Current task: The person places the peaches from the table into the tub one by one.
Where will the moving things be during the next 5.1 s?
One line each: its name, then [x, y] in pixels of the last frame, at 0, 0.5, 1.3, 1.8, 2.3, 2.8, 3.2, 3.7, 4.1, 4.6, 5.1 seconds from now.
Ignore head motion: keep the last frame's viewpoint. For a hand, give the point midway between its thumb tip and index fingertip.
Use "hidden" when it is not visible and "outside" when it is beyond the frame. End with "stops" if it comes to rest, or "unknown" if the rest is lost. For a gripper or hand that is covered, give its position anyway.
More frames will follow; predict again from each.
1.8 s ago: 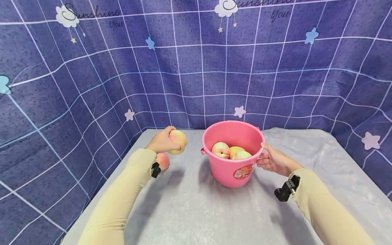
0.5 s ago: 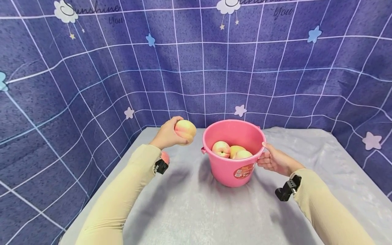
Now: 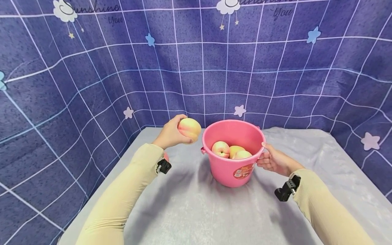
large yellow peach with pink blush: [189, 131] [198, 132] [209, 135] [214, 137] [220, 139] [227, 138] [232, 141] [233, 144] [225, 154] stops
left hand: [186, 130] [194, 132] [206, 135] [211, 137] [217, 139] [225, 138] [229, 141] [231, 144] [231, 137] [209, 132] [184, 137]

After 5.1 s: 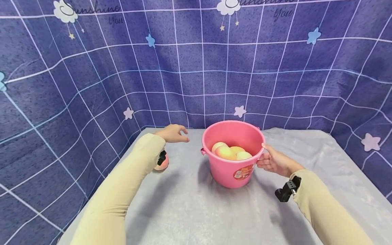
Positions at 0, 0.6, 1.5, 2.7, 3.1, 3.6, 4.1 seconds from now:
left hand: [184, 137] [174, 146] [163, 154] [158, 160] [161, 164] [165, 166] [167, 165]

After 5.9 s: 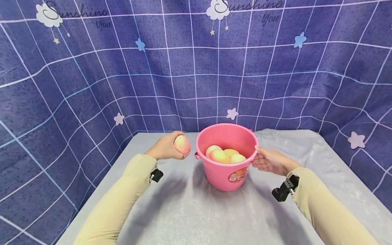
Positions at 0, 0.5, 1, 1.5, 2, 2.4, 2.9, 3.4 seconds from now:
small pink speckled peach: [181, 146] [191, 136] [205, 134] [211, 140] [214, 139] [216, 140] [220, 137] [225, 138]
left hand: [180, 145] [190, 136] [203, 135] [210, 141] [213, 140] [216, 141] [221, 140] [222, 139]

